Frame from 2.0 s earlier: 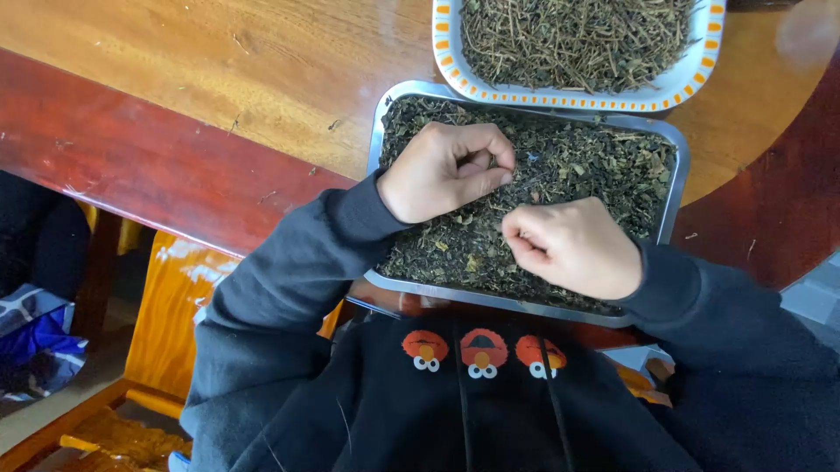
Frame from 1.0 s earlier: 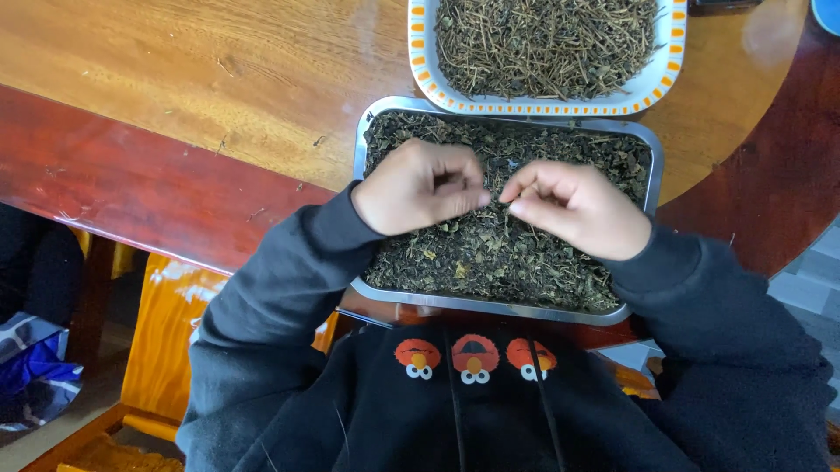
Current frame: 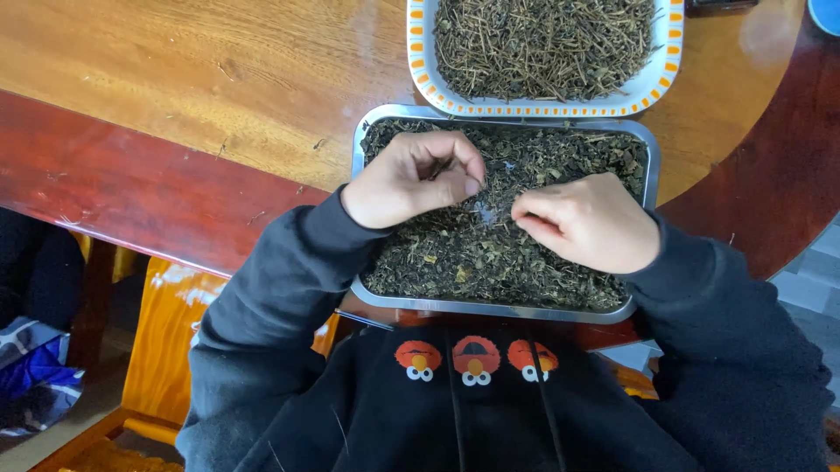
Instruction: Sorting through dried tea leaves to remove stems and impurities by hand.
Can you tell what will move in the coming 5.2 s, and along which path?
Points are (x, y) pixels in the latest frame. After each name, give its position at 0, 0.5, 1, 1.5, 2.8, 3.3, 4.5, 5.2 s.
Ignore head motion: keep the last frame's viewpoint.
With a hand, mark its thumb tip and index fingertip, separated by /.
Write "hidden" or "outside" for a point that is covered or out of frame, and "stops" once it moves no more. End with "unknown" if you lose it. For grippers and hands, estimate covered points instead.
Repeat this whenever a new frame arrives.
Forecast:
left hand: (475, 181)/(485, 183) (468, 162)/(471, 186) (510, 211)/(503, 218) (506, 212)/(500, 223) (463, 176)/(475, 181) (484, 172)/(494, 198) (542, 113)/(552, 90) (429, 237)/(479, 154)
right hand: (524, 215)/(516, 217) (512, 194)/(501, 200) (540, 208)/(533, 208) (577, 144)/(569, 135) (551, 189)/(559, 197) (567, 168)/(560, 185) (618, 203)/(605, 144) (565, 239)/(537, 153)

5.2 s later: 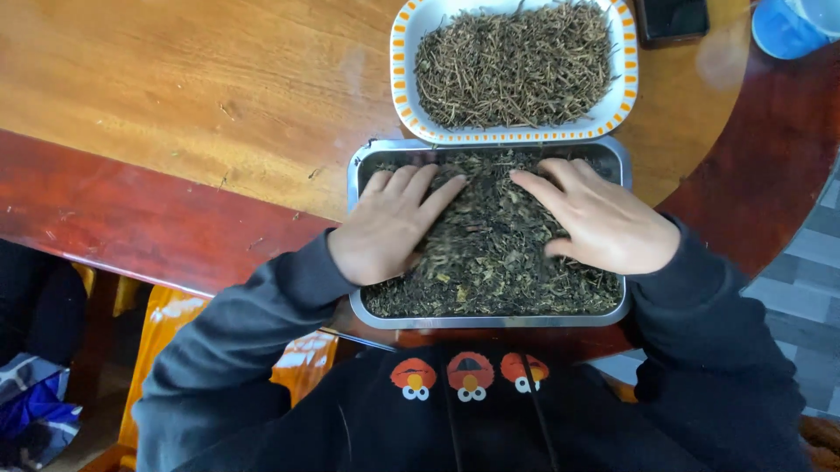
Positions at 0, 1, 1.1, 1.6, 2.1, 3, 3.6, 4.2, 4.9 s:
left hand: (420, 257)/(463, 177) (415, 181)/(425, 159) (443, 205)/(445, 179) (388, 156)/(370, 103) (474, 290)/(485, 230) (473, 232)/(484, 217) (467, 243)/(460, 192) (471, 234)/(480, 214) (481, 179)/(462, 183)
right hand: (549, 253)/(516, 174) (542, 226)/(522, 208) (537, 232)/(513, 208) (547, 245)/(519, 211) (655, 378)/(600, 358) (618, 388)/(595, 380) (503, 246)/(506, 218) (520, 213)/(526, 215) (519, 221)/(528, 229)

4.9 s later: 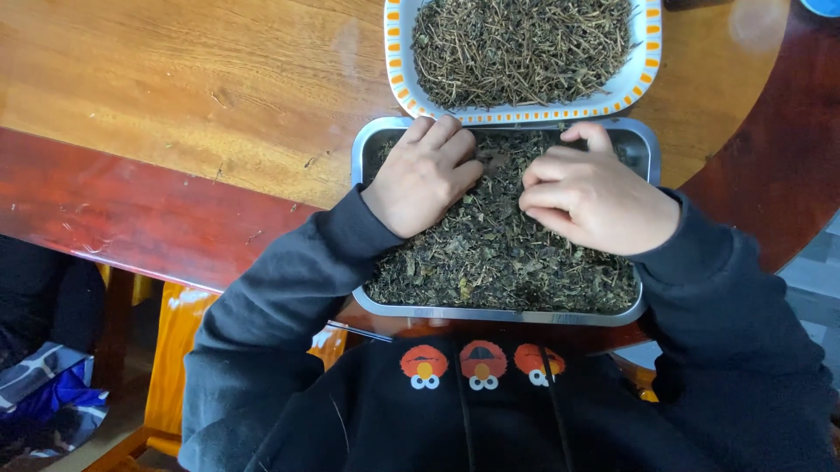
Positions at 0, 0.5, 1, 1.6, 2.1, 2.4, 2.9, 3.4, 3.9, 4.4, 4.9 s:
left hand: (482, 165)/(462, 170) (461, 167)/(466, 167) (464, 177)/(466, 181) (467, 175)/(470, 174) (463, 176)/(473, 175) (469, 174)/(474, 170) (472, 173)/(478, 171) (490, 208)/(495, 214) (490, 220)/(479, 217) (488, 209)/(480, 207) (480, 196)/(482, 198)
right hand: (524, 210)/(534, 218) (535, 168)/(530, 174) (543, 154)/(543, 156) (517, 195)/(496, 157) (549, 238)/(524, 210) (538, 164)/(533, 160) (522, 175)/(523, 176) (529, 183)/(525, 188) (552, 191)/(543, 206) (533, 240)/(532, 242) (529, 214)/(543, 207)

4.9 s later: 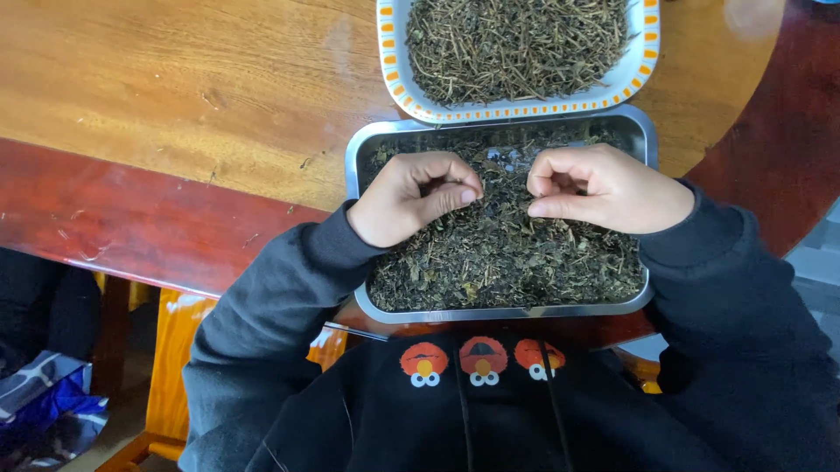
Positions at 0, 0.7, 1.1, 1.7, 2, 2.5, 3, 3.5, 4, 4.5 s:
left hand: (479, 193)/(482, 195) (438, 137)/(461, 145) (413, 110)/(457, 166) (472, 181)/(470, 180) (462, 187)/(464, 188) (480, 191)/(495, 183) (477, 193)/(472, 195) (472, 194)/(470, 195) (495, 179)/(503, 160) (498, 173)/(495, 168)
right hand: (529, 210)/(542, 202) (526, 167)/(521, 169) (507, 170)/(511, 166) (537, 182)/(544, 183) (544, 185)/(550, 181) (540, 163)/(526, 159) (533, 167)/(532, 169) (570, 160)/(552, 148) (541, 172)/(542, 174) (540, 190)/(538, 188)

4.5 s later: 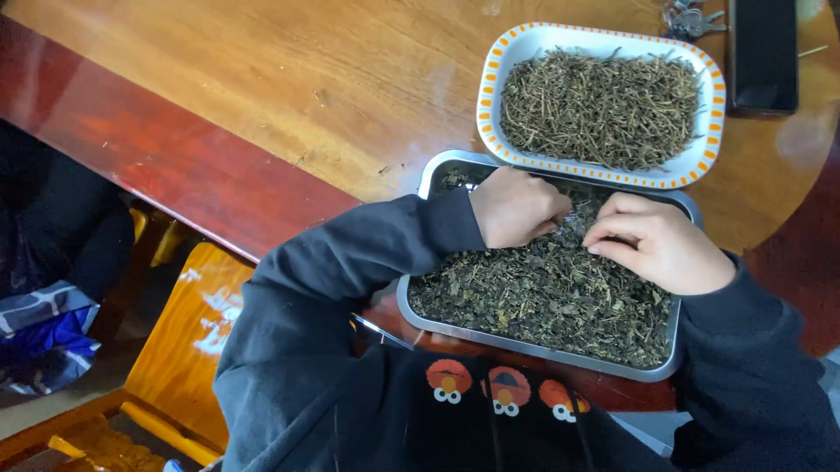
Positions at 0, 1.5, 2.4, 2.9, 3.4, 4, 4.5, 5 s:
left hand: (551, 224)/(550, 219) (578, 244)/(567, 238) (563, 228)/(559, 229) (579, 259)/(582, 260) (573, 240)/(565, 241) (569, 241)/(559, 245) (555, 201)/(533, 198) (580, 235)/(580, 238)
right hand: (590, 248)/(588, 246) (625, 216)/(620, 223) (619, 247)/(622, 245) (619, 255)/(623, 255) (628, 254)/(626, 254) (601, 272)/(598, 268) (548, 302)/(547, 288) (616, 273)/(603, 266)

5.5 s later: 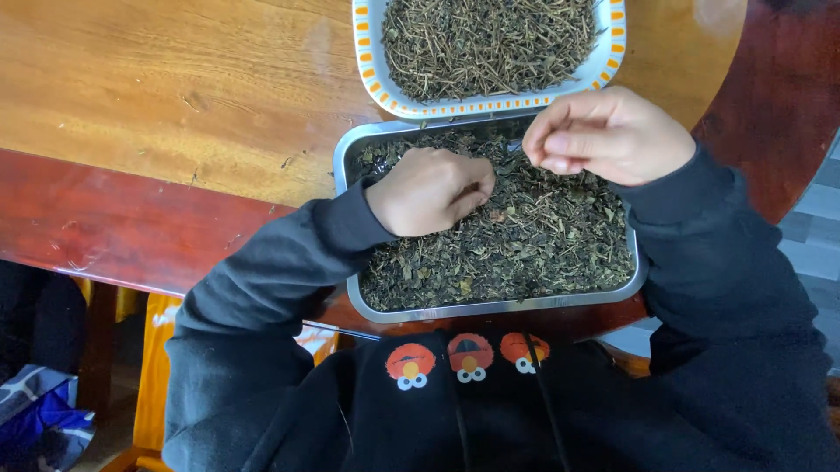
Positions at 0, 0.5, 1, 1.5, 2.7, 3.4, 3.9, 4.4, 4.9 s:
left hand: (478, 190)/(479, 197) (491, 168)/(489, 168) (468, 132)/(470, 133) (484, 194)/(492, 186) (451, 121)/(475, 139) (485, 167)/(485, 171) (480, 145)/(484, 144) (453, 169)/(463, 168) (456, 160)/(457, 160)
right hand: (548, 151)/(530, 152) (554, 151)/(542, 152) (529, 222)/(528, 223) (559, 131)/(551, 138) (513, 180)/(513, 182) (537, 193)/(541, 192) (532, 197)/(542, 200) (553, 165)/(542, 176) (555, 139)/(537, 144)

